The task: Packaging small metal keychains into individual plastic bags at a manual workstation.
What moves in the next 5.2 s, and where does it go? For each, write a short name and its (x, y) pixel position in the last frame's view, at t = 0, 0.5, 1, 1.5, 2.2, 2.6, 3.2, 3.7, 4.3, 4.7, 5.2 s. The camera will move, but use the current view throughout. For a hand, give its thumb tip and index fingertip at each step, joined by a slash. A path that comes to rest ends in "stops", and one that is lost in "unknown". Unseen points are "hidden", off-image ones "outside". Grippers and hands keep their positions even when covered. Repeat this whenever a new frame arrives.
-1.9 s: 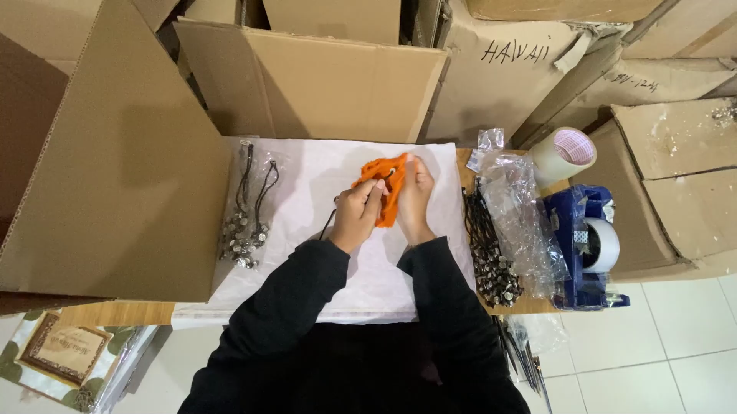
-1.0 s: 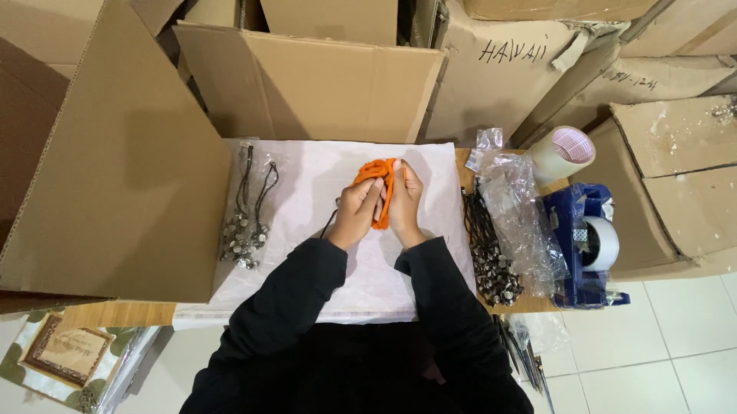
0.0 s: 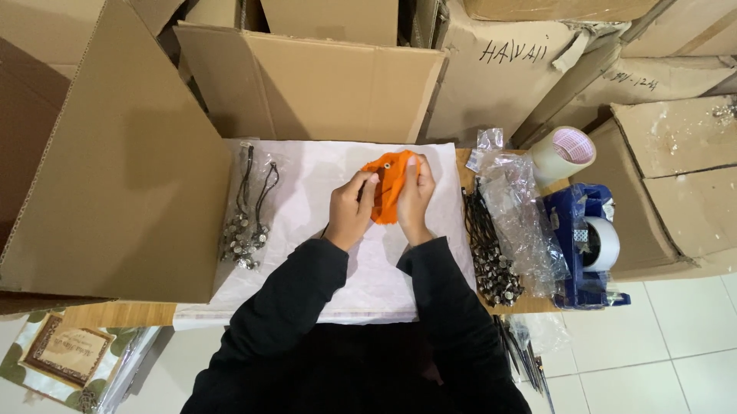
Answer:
orange cloth glove: (389, 184) (381, 185) (377, 186) (376, 188) (365, 176) (375, 200) (370, 201) (371, 203) (372, 200) (369, 201) (365, 202)
black cord with metal beads: (378, 177) (371, 190) (367, 190) (363, 192) (366, 200) (358, 206) (346, 216) stops
left hand: (373, 176)/(380, 184) (378, 180)/(382, 187) (376, 181)/(381, 189) (381, 180)/(375, 183) (380, 188)/(380, 189) (374, 174)/(380, 165) (371, 171)/(372, 168) (373, 174)/(372, 167) (374, 175)/(374, 167) (369, 174)/(371, 172) (364, 173)/(368, 171)
right hand: (412, 155)/(397, 166) (391, 161)/(383, 162) (386, 162)/(381, 172) (390, 161)/(378, 178) (387, 165)/(374, 179) (386, 170)/(372, 186) (377, 170)/(365, 184) (383, 169)/(369, 179) (393, 167)/(372, 181) (380, 172)/(369, 184) (377, 174)/(357, 189)

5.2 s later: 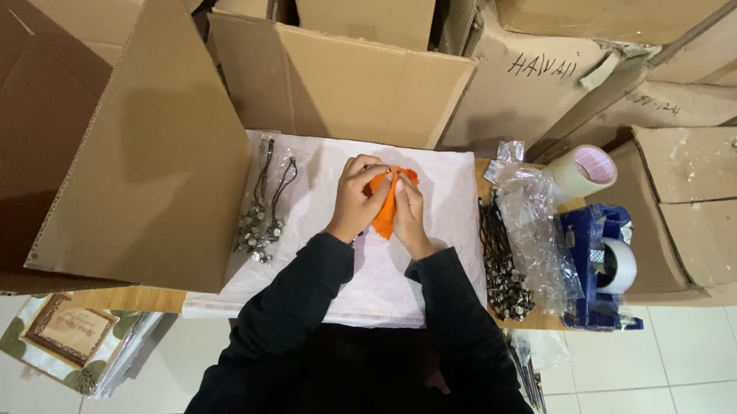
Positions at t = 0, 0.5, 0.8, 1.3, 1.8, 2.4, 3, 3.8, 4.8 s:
orange cloth glove: (386, 205) (387, 204) (382, 205) (376, 210) (365, 208) (395, 194) (368, 205) (381, 210) (376, 212)
black cord with metal beads: (365, 219) (364, 216) (361, 217) (358, 219) (354, 225) (370, 212) (359, 222) (376, 184) (368, 179)
left hand: (386, 176)/(391, 173) (383, 171)/(384, 156) (377, 166)/(376, 158) (378, 167)/(377, 160) (348, 154)/(346, 147) (379, 164)/(375, 159) (355, 157)/(355, 157) (367, 154)/(371, 152) (369, 163)/(371, 157)
right hand: (400, 177)/(378, 191) (402, 175)/(390, 189) (384, 180)/(374, 181) (376, 186)/(364, 181) (367, 193)/(354, 193) (412, 165)/(410, 164) (375, 184)/(369, 203) (401, 166)/(394, 189) (393, 177)/(391, 198)

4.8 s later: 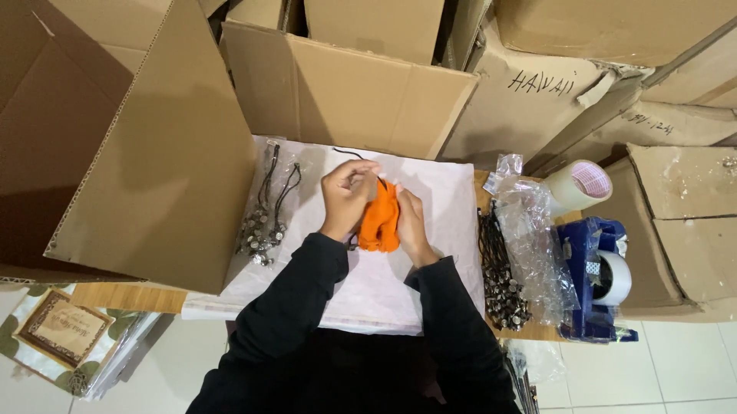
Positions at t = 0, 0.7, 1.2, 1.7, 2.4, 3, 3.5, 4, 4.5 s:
orange cloth glove: (380, 219) (373, 217) (372, 222) (377, 226) (375, 212) (406, 195) (454, 195) (398, 203) (375, 213)
black cord with metal beads: (373, 186) (370, 185) (373, 189) (379, 192) (371, 203) (375, 196) (365, 201) (365, 201) (360, 197)
left hand: (375, 171)/(377, 165) (367, 162)/(365, 158) (375, 167)/(373, 163) (382, 175)/(382, 169) (364, 160)/(361, 157) (353, 153)/(349, 148) (354, 153)/(348, 148) (356, 154)/(352, 150) (360, 156)/(356, 152)
right hand: (398, 185)/(394, 206) (381, 193)/(379, 203) (380, 193)/(377, 210) (389, 191)/(382, 208) (391, 183)/(373, 178) (446, 177)/(444, 170) (519, 185)/(494, 167) (404, 184)/(407, 187) (367, 206)/(367, 207)

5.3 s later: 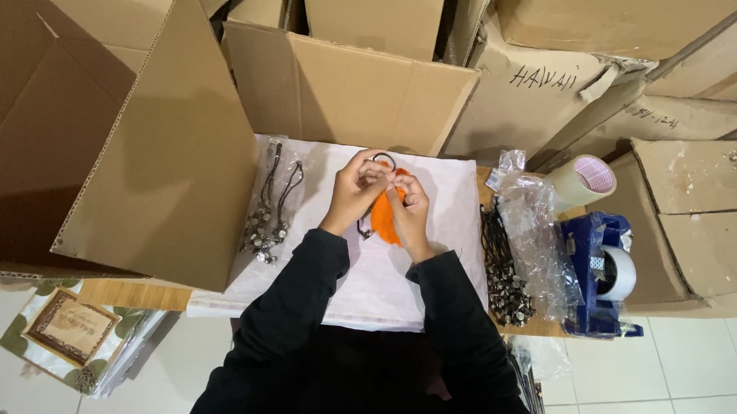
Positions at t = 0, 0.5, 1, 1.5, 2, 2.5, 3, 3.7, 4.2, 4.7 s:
left hand: (392, 178)/(384, 150) (382, 170)/(372, 150) (377, 175)/(369, 157) (381, 170)/(370, 155) (388, 174)/(380, 164) (381, 167)/(370, 159) (379, 168)/(369, 162) (383, 169)/(373, 164) (378, 166)/(367, 161) (376, 164)/(366, 159)
right hand: (389, 184)/(394, 182) (414, 178)/(417, 179) (388, 180)/(389, 172) (397, 179)/(392, 173) (396, 181)/(389, 196) (409, 174)/(395, 176) (385, 185)/(379, 198) (404, 181)/(392, 197) (388, 185)/(380, 188) (384, 187)/(377, 181)

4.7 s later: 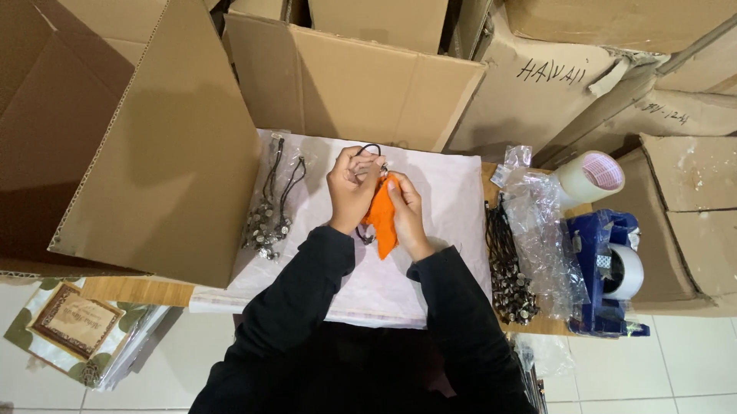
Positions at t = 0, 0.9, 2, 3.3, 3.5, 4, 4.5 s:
orange cloth glove: (383, 216) (385, 218) (377, 219) (373, 223) (376, 221) (394, 204) (382, 216)
black cord with metal beads: (378, 189) (382, 191) (371, 179) (360, 184) (368, 188) (379, 181) (376, 179)
left hand: (380, 160)/(369, 155) (385, 166)/(375, 161) (366, 155)/(352, 152) (358, 147)/(348, 143) (376, 167)/(374, 151) (390, 171)/(386, 159) (386, 169)/(380, 157)
right hand: (388, 183)/(381, 177) (405, 182)/(395, 203) (377, 189)/(371, 198) (362, 201)/(361, 209) (374, 187)/(377, 205) (423, 174)/(418, 172) (396, 182)/(393, 201)

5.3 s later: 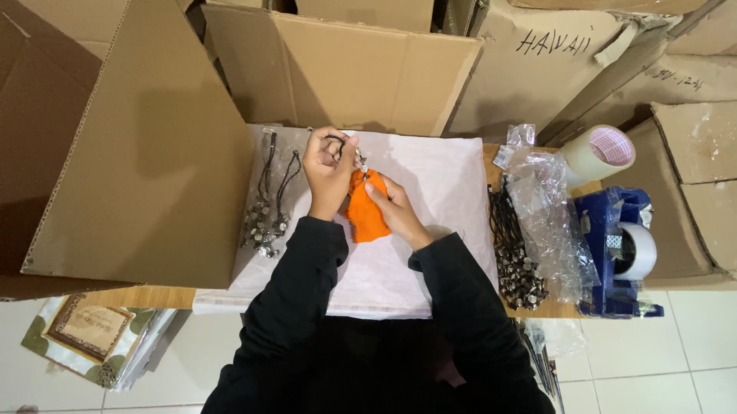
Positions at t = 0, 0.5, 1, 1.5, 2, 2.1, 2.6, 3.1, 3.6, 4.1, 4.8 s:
orange cloth glove: (367, 208) (382, 192) (380, 204) (379, 209) (374, 207) (373, 207) (375, 205) (372, 209) (394, 190) (397, 185) (392, 199)
black cord with metal beads: (359, 163) (368, 166) (370, 166) (374, 169) (365, 165) (364, 163) (365, 162) (361, 165) (375, 166) (371, 167) (369, 171)
left hand: (352, 140)/(341, 137) (372, 150)/(361, 145) (381, 156)/(371, 150) (393, 164)/(384, 156) (367, 147)/(358, 143) (362, 143)/(350, 138) (360, 142)/(346, 135) (362, 144)/(350, 135) (391, 168)/(382, 145) (382, 163)/(385, 144) (375, 167)/(392, 150)
right hand: (362, 183)/(355, 181) (405, 160)/(391, 154) (399, 168)/(388, 184) (397, 169)/(385, 180) (373, 167)/(372, 169) (377, 174)/(367, 177) (385, 170)/(380, 189) (379, 175)/(368, 179) (422, 158)/(407, 163) (401, 158)/(401, 156) (390, 169)/(390, 179)

